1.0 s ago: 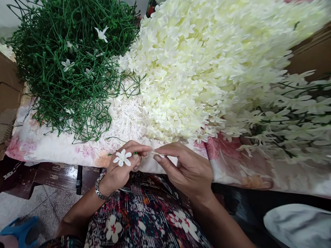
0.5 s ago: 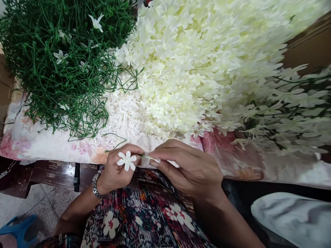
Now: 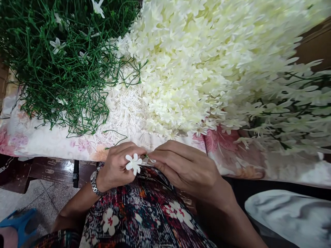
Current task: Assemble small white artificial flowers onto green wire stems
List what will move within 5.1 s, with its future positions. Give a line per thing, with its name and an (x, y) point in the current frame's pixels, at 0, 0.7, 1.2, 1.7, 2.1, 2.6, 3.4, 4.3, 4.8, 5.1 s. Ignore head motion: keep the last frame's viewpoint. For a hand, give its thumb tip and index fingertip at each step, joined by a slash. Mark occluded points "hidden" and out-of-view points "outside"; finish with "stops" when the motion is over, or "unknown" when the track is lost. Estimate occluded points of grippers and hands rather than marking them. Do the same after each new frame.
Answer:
green wire stem with white flower: (135, 163) (137, 157) (137, 161) (134, 162) (130, 158) (133, 160) (139, 159) (141, 153) stops
small white flower with stamen: (151, 160) (149, 157) (151, 156) (152, 161) (150, 159) (150, 158) (146, 155) (154, 150) (150, 148) (149, 148)
left hand: (137, 160)/(148, 156) (139, 157)/(147, 158) (141, 160)/(148, 160) (145, 163)/(148, 167) (144, 159)/(148, 163) (145, 159)/(150, 161) (136, 159)/(145, 159) (142, 155)/(150, 154) (140, 153)/(145, 155) (140, 153)/(147, 153)
right hand: (157, 161)/(151, 159) (154, 158)/(147, 151) (152, 160)/(150, 153) (151, 171)/(149, 154) (160, 166)/(156, 154) (156, 162)/(150, 159) (151, 156)/(146, 155) (158, 153)/(155, 152) (156, 151)/(151, 149) (154, 151)/(149, 149)

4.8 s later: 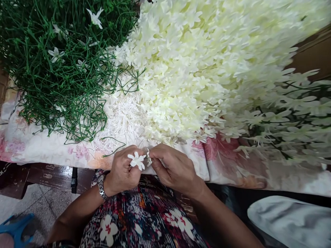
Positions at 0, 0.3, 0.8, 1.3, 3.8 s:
green wire stem with white flower: (138, 161) (138, 161) (131, 162) (132, 172) hidden
left hand: (138, 162)/(143, 164) (138, 162)/(145, 163) (142, 162)/(148, 163) (139, 165)/(147, 161) (106, 162)/(111, 153)
right hand: (154, 160)/(149, 159) (152, 160)/(147, 159) (164, 168)/(157, 159) (158, 165)/(154, 165) (202, 173)/(199, 158)

